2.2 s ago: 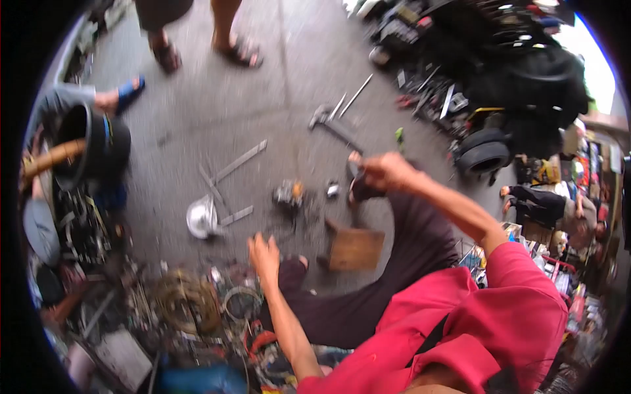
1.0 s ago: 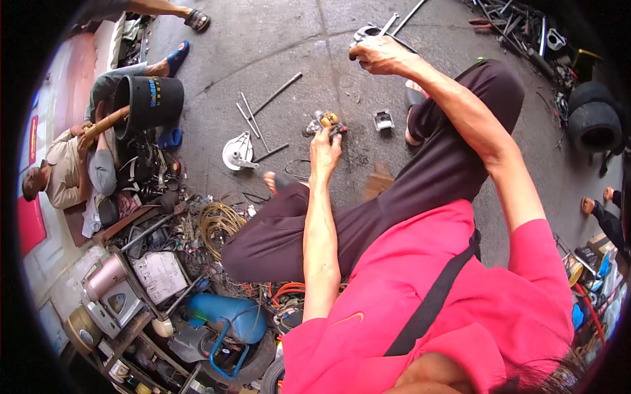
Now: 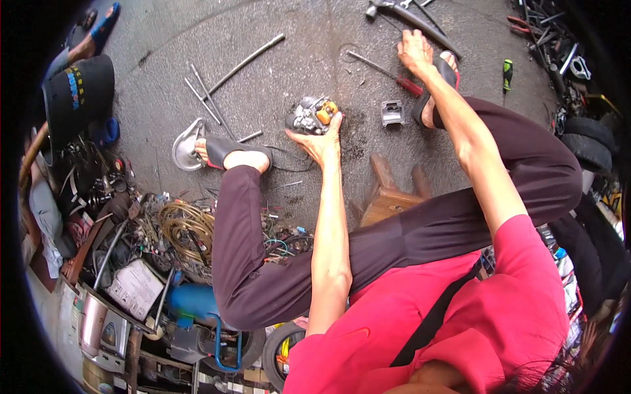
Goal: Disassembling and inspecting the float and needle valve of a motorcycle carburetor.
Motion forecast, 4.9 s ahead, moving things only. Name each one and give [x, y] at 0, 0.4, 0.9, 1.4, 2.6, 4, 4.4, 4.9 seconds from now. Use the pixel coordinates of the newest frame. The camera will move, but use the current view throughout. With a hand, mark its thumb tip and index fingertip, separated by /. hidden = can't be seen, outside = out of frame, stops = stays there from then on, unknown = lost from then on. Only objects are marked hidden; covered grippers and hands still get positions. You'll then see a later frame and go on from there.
metal carburetor body: [313, 115] [314, 117] [321, 118] [302, 160] [268, 335] [295, 298] [297, 304] [290, 281]
yellow twin carburetor float: [326, 112] [330, 113] [325, 111] [299, 150] [280, 263] [290, 250] [289, 257] [284, 244]
thin metal rod with hooked end: hidden hidden hidden [474, 108] [436, 289] [445, 386] [451, 391] [441, 391]
left hand: [341, 117]/[285, 131] [305, 115]/[294, 125] [288, 105]/[301, 98] [261, 141]/[279, 117] [199, 217]/[242, 168] [220, 206]/[266, 149] [221, 206]/[278, 157] [219, 209]/[269, 143]
right hand: [401, 43]/[406, 39] [397, 41]/[404, 35] [406, 19]/outside [478, 50]/[439, 2] [501, 209]/[391, 185] [393, 333]/[353, 267] [386, 338]/[347, 278] [377, 333]/[340, 287]

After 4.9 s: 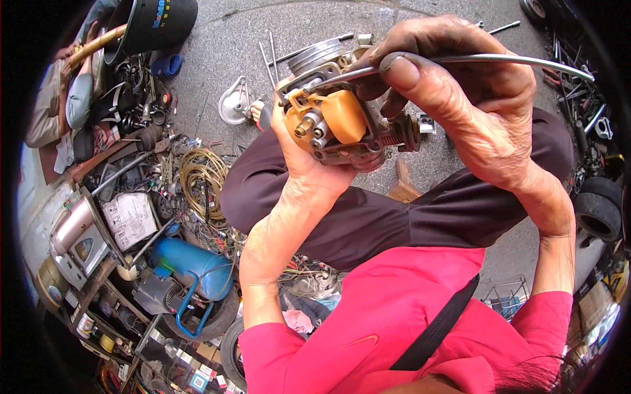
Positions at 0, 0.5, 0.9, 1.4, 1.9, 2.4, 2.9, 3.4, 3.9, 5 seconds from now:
metal carburetor body: [330, 108] [328, 110] [325, 108] [326, 109] [328, 110] [343, 98] [350, 92] [353, 91] [359, 90] [377, 96]
yellow twin carburetor float: [325, 114] [316, 114] [313, 112] [313, 114] [315, 114] [349, 104] [353, 96] [354, 93] [363, 88] [381, 90]
thin metal rod with hooked end: [456, 59] [450, 68] [450, 59] [451, 66] [452, 74] [476, 44] [476, 47] [472, 44] [475, 41] outside
left hand: [277, 94]/[332, 72] [273, 101]/[341, 74] [265, 97]/[343, 65] [264, 107]/[337, 74] [277, 99]/[335, 73] [244, 78]/[336, 53] [276, 75]/[348, 56] [277, 70]/[346, 53] [287, 65]/[354, 56] [318, 57]/[374, 68]
right hand: [404, 71]/[383, 49] [384, 86]/[371, 59] [389, 73]/[374, 38] [389, 85]/[374, 50] [383, 87]/[369, 58] [413, 52]/[382, 43] [411, 52]/[384, 39] [409, 46]/[383, 41] [420, 40]/[392, 36] [455, 14]/[430, 39]

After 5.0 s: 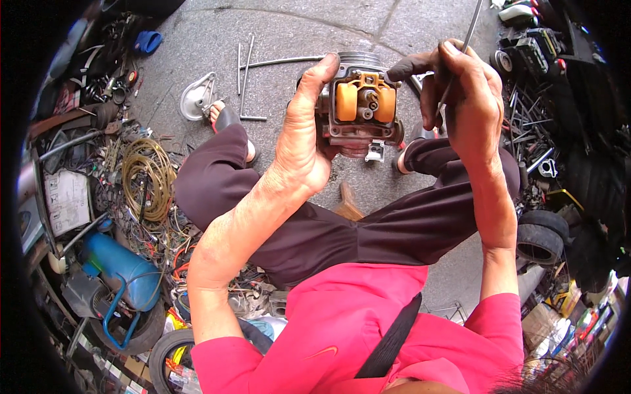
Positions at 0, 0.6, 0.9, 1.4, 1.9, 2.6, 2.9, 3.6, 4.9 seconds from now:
metal carburetor body: [361, 105] [379, 152] [377, 157] [377, 160] [378, 165] [375, 167] [376, 157] [371, 162] [352, 155]
yellow twin carburetor float: [366, 100] [389, 144] [384, 149] [384, 153] [387, 158] [382, 159] [382, 149] [376, 155] [355, 150]
thin metal rod with hooked end: [465, 44] [363, 69] [362, 101] [356, 113] [359, 122] [350, 120] [354, 82] [341, 112] hidden
left hand: [324, 56]/[362, 82] [370, 104]/[384, 134] [375, 115]/[383, 133] [374, 118]/[386, 136] [378, 124]/[388, 139] [370, 120]/[383, 136] [370, 112]/[385, 128] [367, 115]/[380, 131] [341, 108]/[362, 127]
right hand: [449, 52]/[420, 67] [399, 108]/[405, 102] [400, 125]/[407, 115] [397, 132]/[400, 124] [403, 132]/[412, 126] [392, 127]/[404, 124] [390, 104]/[401, 105] [384, 126]/[396, 116] [428, 83]/[420, 86]

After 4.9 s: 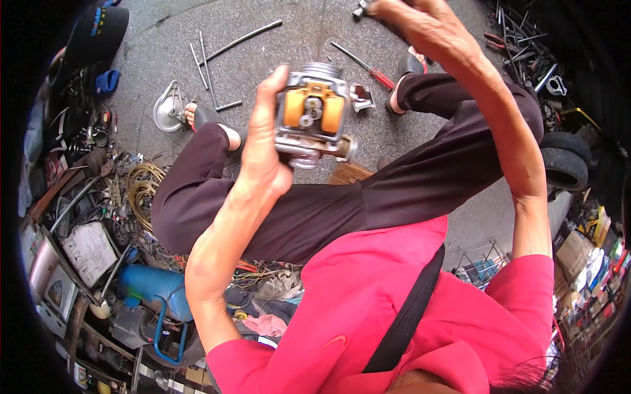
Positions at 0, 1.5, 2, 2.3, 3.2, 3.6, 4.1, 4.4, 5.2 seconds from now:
metal carburetor body: [313, 114] [233, 136] [234, 123] [221, 95] [285, 57] [293, 61] [300, 67] [304, 68] [310, 72]
yellow twin carburetor float: [314, 107] [225, 131] [228, 117] [215, 82] [271, 45] [282, 49] [288, 56] [290, 57] [327, 20]
thin metal rod with hooked end: hidden [354, 86] [350, 50] [349, 41] outside outside outside outside outside
left hand: [277, 70]/[318, 80] [179, 123]/[210, 108] [180, 110]/[218, 92] [154, 97]/[205, 67] [194, 41]/[258, 26] [214, 41]/[269, 30] [226, 40]/[281, 36] [227, 40]/[284, 37] [235, 36]/[283, 36]
right hand: [373, 7]/[369, 14] [364, 104]/[364, 100] [356, 62]/[364, 70] outside outside [305, 31]/[301, 17] [312, 35]/[312, 31] [312, 33]/[312, 31] outside

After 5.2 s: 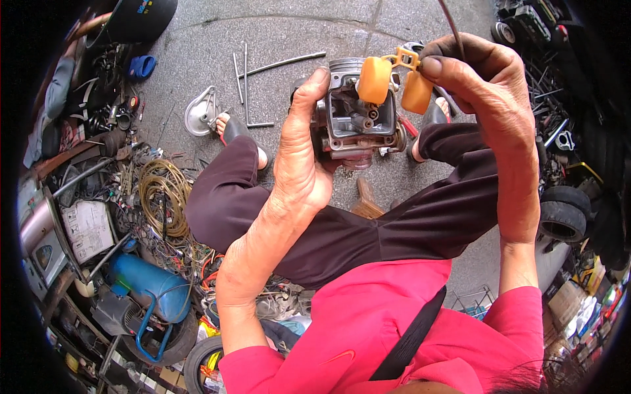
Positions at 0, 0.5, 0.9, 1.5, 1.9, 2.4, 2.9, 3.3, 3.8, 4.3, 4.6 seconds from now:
metal carburetor body: [359, 116] [364, 119] [361, 126] [355, 120] [523, 193] [353, 150] [332, 145] [347, 175] stops
yellow twin carburetor float: [395, 81] [386, 99] [380, 111] [391, 117] [397, 111] [386, 98] [381, 95] [383, 98] [378, 97] [371, 109] [372, 112]
thin metal rod with hooked end: [453, 27] [432, 35] [421, 41] [438, 48] [455, 56] [432, 40] [422, 33] [425, 38] [408, 23] [393, 31] [392, 32]
left hand: [316, 73]/[348, 80] [326, 82]/[357, 88] [329, 84]/[357, 88] [317, 84]/[341, 91] [299, 110]/[322, 109] [314, 126]/[321, 130] [306, 129]/[314, 135] [292, 127]/[289, 136] [356, 69]/[343, 60] [370, 87]/[349, 65] [370, 91]/[355, 75]
right hand: [425, 66]/[423, 60] [415, 81]/[410, 74] [408, 90]/[405, 89] [418, 97]/[415, 95] [430, 93]/[423, 85] [413, 84]/[407, 78] [406, 82]/[403, 83] [406, 83]/[402, 83] [405, 86]/[401, 83] [398, 91]/[393, 90] [397, 93]/[390, 98]

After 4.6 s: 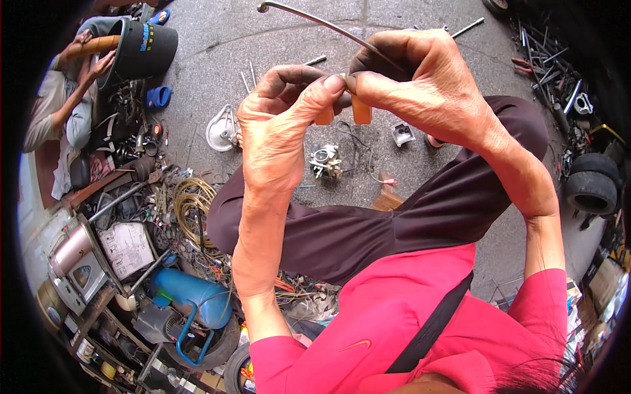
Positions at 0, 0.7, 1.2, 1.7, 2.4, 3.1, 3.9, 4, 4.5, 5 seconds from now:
yellow twin carburetor float: [342, 104] [324, 123] [340, 139] [330, 113] [305, 101] [313, 114] [309, 115] [307, 115] stops
thin metal rod with hooked end: [337, 28] [319, 33] [298, 66] [305, 80] [347, 30] [330, 41] [335, 42] [335, 42] [336, 44] [365, 49]
left hand: [334, 86]/[323, 75] [258, 100]/[285, 72] [286, 109]/[307, 78] [312, 115]/[313, 81] [295, 99]/[315, 90] [305, 108]/[327, 94] [303, 106]/[314, 91] [302, 105]/[315, 92] [298, 105]/[318, 93] [295, 106]/[309, 92]
right hand: [358, 81]/[356, 87] [350, 95]/[333, 64] [351, 115]/[345, 80] [366, 91]/[364, 67] [361, 81]/[358, 74] [347, 97]/[352, 96] [340, 90]/[349, 97] [341, 89]/[350, 98] [341, 91]/[353, 101] [340, 97]/[351, 96]

